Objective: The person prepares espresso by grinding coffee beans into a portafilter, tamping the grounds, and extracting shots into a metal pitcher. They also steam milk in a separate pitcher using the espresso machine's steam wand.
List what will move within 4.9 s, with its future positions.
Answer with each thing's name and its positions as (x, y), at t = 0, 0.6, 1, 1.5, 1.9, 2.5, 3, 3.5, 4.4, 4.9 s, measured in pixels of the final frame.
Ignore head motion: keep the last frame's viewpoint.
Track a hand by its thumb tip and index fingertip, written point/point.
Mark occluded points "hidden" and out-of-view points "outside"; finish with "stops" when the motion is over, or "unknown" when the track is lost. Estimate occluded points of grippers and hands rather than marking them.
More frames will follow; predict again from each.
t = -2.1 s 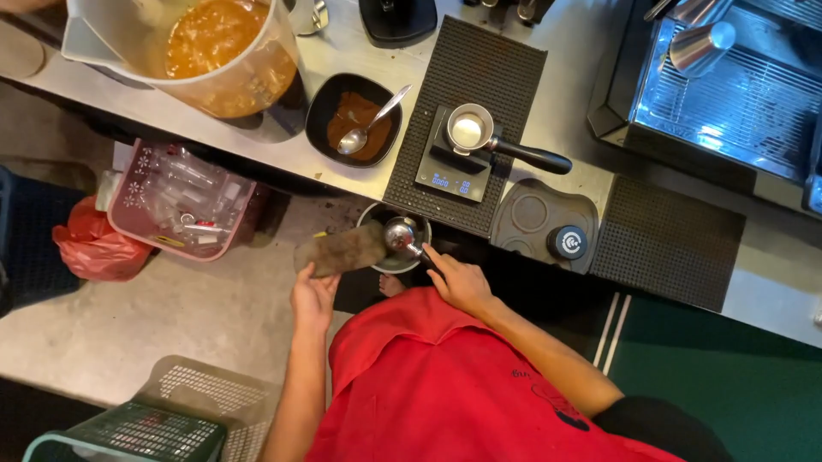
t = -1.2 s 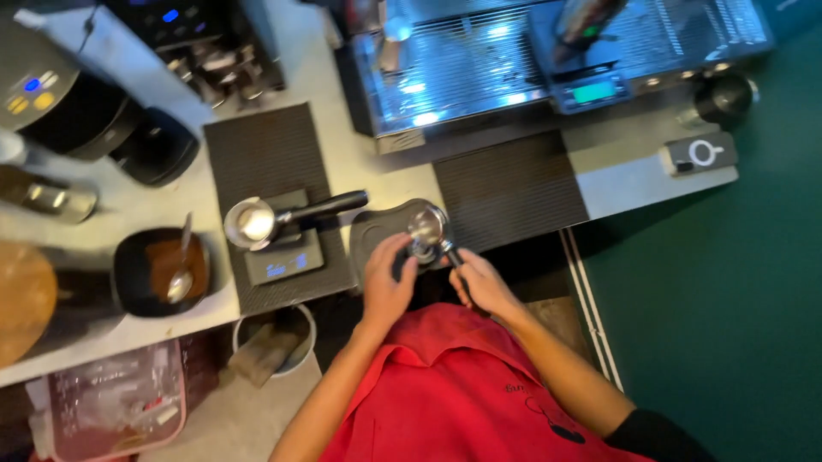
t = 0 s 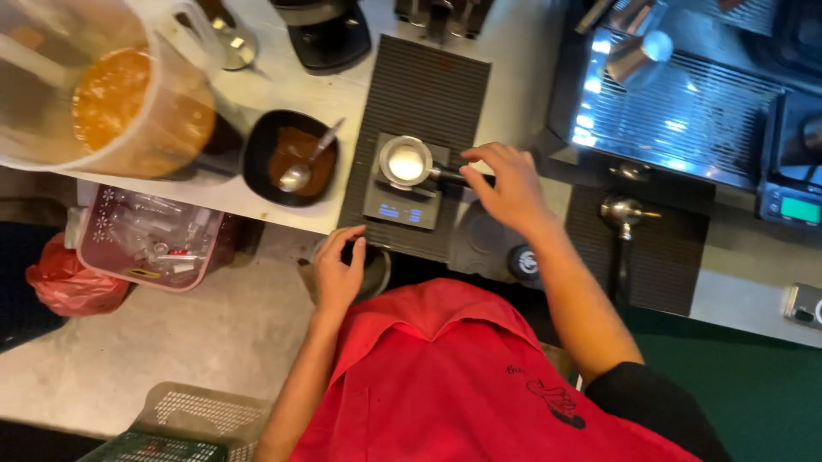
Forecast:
portafilter with dosing funnel: (429, 171) (473, 92) (446, 33) stops
left hand: (358, 238)/(364, 227) (339, 231)/(346, 224) (344, 228)/(349, 221) (348, 225)/(355, 217) (350, 224)/(352, 213) (347, 226)/(346, 217) (350, 230)/(340, 194) (354, 230)/(340, 190) (372, 257)/(353, 201) (378, 263)/(358, 206)
right hand: (462, 168)/(463, 159) (466, 108)/(458, 139) (433, 53)/(422, 74) (464, 78)/(474, 59) (453, 216)/(458, 195) (446, 219)/(449, 203) (447, 220)/(450, 205) (447, 220)/(450, 204) (444, 227)/(455, 203) (413, 255)/(443, 219)

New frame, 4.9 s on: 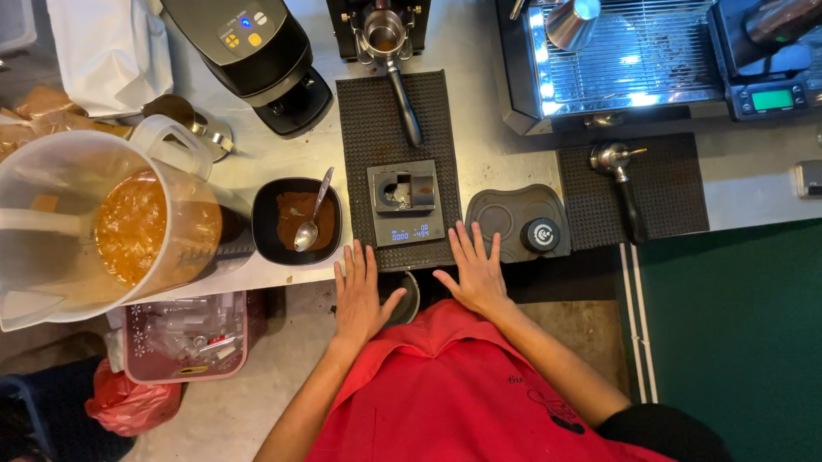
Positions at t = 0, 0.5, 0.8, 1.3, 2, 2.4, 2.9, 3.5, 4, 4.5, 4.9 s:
left hand: (406, 291)/(370, 247) (413, 296)/(380, 253) (420, 299)/(386, 258) (415, 301)/(383, 258) (414, 302)/(383, 260) (412, 299)/(380, 257) (408, 294)/(378, 252) (402, 284)/(376, 247) (403, 283)/(376, 246) (406, 296)/(378, 254) (432, 313)/(417, 269)

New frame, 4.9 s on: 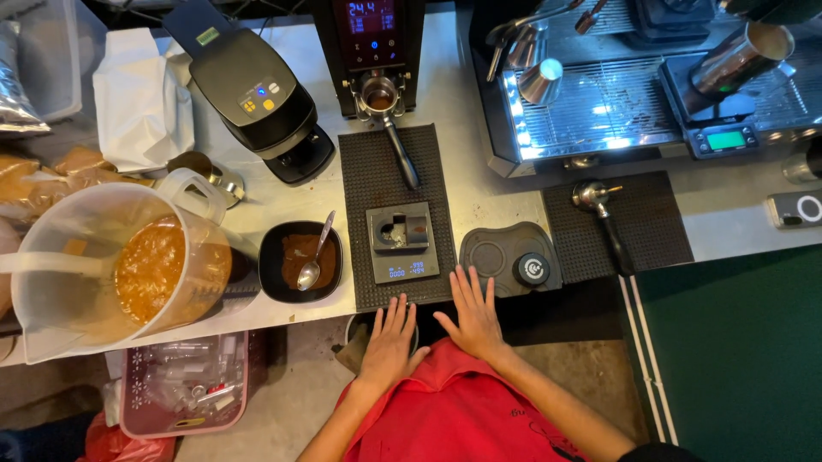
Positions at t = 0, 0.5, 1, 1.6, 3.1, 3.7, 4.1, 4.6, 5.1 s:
left hand: (430, 348)/(414, 304) (441, 350)/(426, 308) (449, 351)/(439, 304) (446, 350)/(435, 308) (421, 308)/(433, 292) (423, 301)/(432, 293) stops
right hand: (435, 314)/(452, 274) (436, 325)/(443, 288) (440, 331)/(438, 296) (441, 318)/(436, 299) (435, 297)/(439, 292) stops

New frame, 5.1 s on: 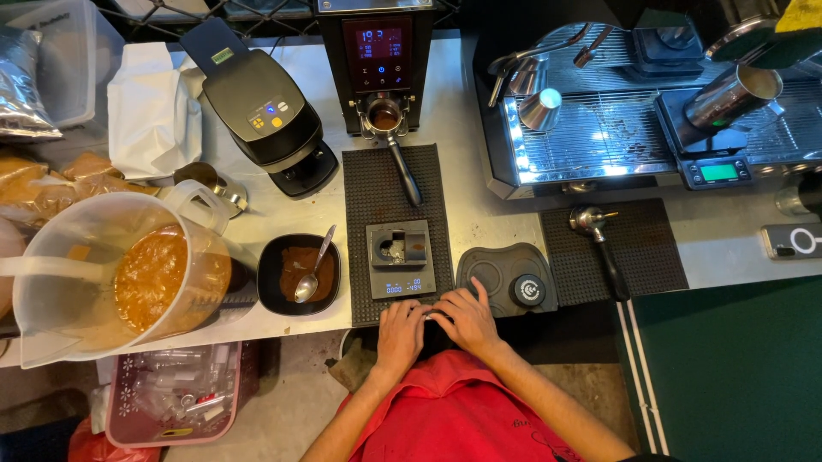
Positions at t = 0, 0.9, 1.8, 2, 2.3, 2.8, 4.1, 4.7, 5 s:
left hand: (423, 317)/(429, 310) (421, 317)/(428, 310) (418, 322)/(426, 315) (421, 322)/(427, 316) (423, 328)/(425, 315) (423, 330)/(424, 316) (395, 323)/(386, 311) (402, 318)/(362, 264) (403, 315)/(361, 260)
right hand: (430, 314)/(438, 310) (430, 315)/(437, 309) (429, 313)/(438, 306) (443, 251)/(446, 253) (407, 179)/(420, 163) (378, 185)/(378, 189) (456, 267)/(455, 248) (417, 312)/(434, 253) (415, 308)/(432, 250)

